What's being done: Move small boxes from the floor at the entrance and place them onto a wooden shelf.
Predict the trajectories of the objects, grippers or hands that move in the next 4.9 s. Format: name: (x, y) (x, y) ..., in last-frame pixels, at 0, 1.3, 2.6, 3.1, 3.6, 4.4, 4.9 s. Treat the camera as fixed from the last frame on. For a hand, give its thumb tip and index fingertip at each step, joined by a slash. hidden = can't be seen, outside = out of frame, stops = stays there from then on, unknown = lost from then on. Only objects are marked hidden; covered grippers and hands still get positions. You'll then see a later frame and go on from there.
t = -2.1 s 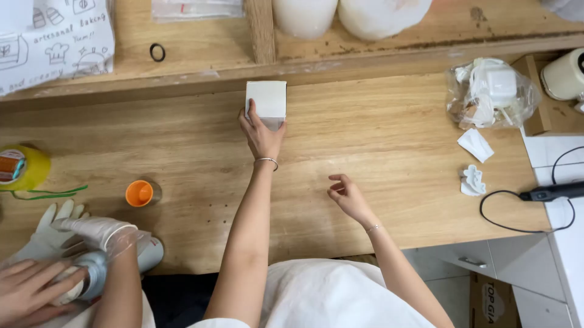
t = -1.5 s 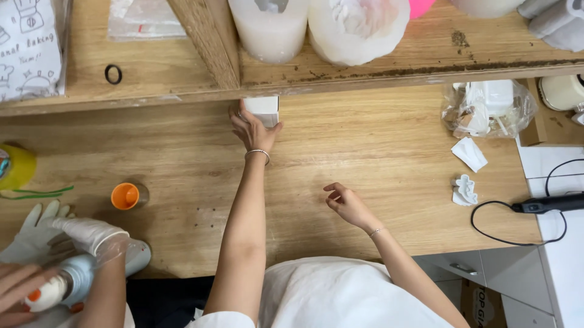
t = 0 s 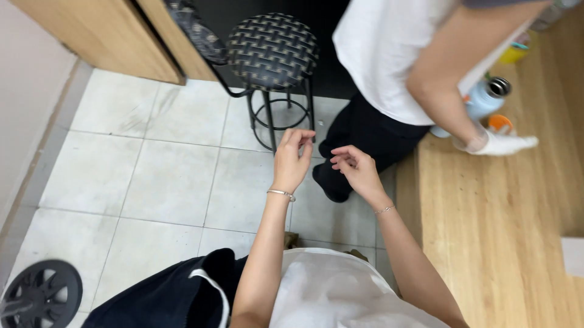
left hand: (308, 140)/(311, 133) (63, 204)/(58, 203) outside outside outside unknown
right hand: (340, 160)/(333, 153) (50, 175)/(46, 183) outside outside outside unknown

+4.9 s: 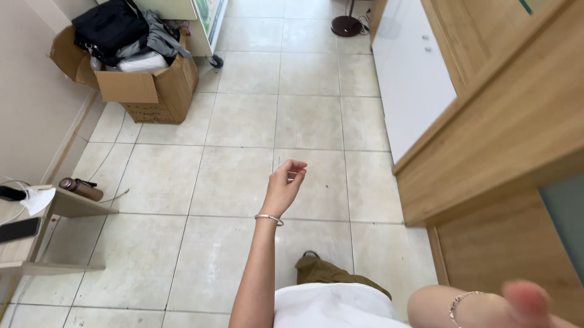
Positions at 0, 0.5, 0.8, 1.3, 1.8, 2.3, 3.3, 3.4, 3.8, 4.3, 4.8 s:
left hand: (303, 170)/(304, 167) (290, 69)/(292, 68) (270, 5)/(272, 6) outside outside outside outside outside outside outside outside
right hand: outside/(578, 109) outside outside outside outside outside outside outside outside outside outside

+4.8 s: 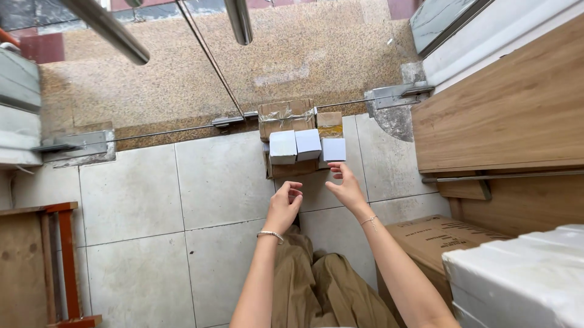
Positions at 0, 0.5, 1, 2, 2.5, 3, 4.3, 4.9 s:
small white cardboard box: (308, 144) (307, 143) (309, 144) (267, 236) outside outside outside outside
left hand: (299, 196)/(299, 186) (302, 165)/(297, 152) (311, 157)/(290, 136) (286, 266)/(237, 254) outside outside outside outside
right hand: (326, 183)/(329, 165) (313, 161)/(313, 131) (317, 153)/(311, 126) (288, 258)/(242, 224) outside outside outside outside

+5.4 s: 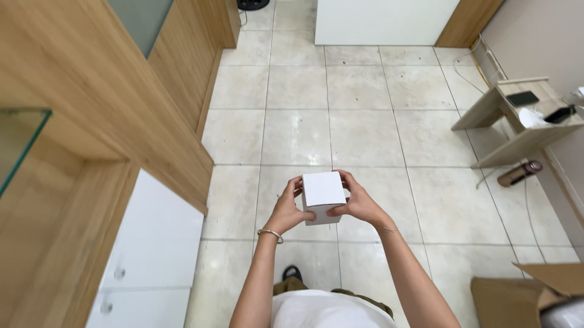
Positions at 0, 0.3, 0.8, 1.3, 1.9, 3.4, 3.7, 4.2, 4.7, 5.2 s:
small white cardboard box: (323, 195) (307, 128) (300, 41) outside outside outside outside outside outside outside
left hand: (315, 220)/(304, 178) (299, 146)/(290, 114) (296, 52)/(284, 33) outside outside outside outside outside outside outside
right hand: (329, 216)/(332, 171) (310, 139)/(313, 107) (304, 43)/(302, 22) outside outside outside outside outside outside outside

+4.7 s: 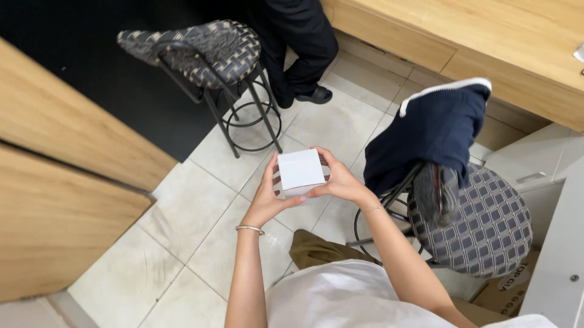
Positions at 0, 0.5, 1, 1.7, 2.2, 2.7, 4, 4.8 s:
small white cardboard box: (301, 173) (330, 73) outside outside outside outside outside outside
left hand: (305, 201)/(275, 152) (322, 107)/(319, 69) (361, 32)/(375, 1) outside outside outside outside outside
right hand: (309, 196)/(308, 148) (328, 109)/(345, 76) (366, 37)/(398, 13) outside outside outside outside outside

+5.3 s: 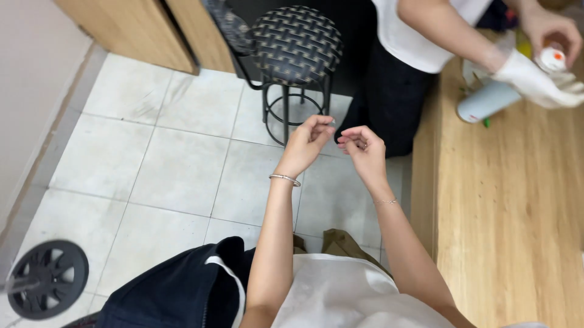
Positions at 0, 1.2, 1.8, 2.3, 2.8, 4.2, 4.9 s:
left hand: (330, 131)/(331, 120) (64, 183)/(60, 184) outside outside outside unknown
right hand: (346, 140)/(344, 134) (42, 152)/(39, 157) outside outside outside unknown

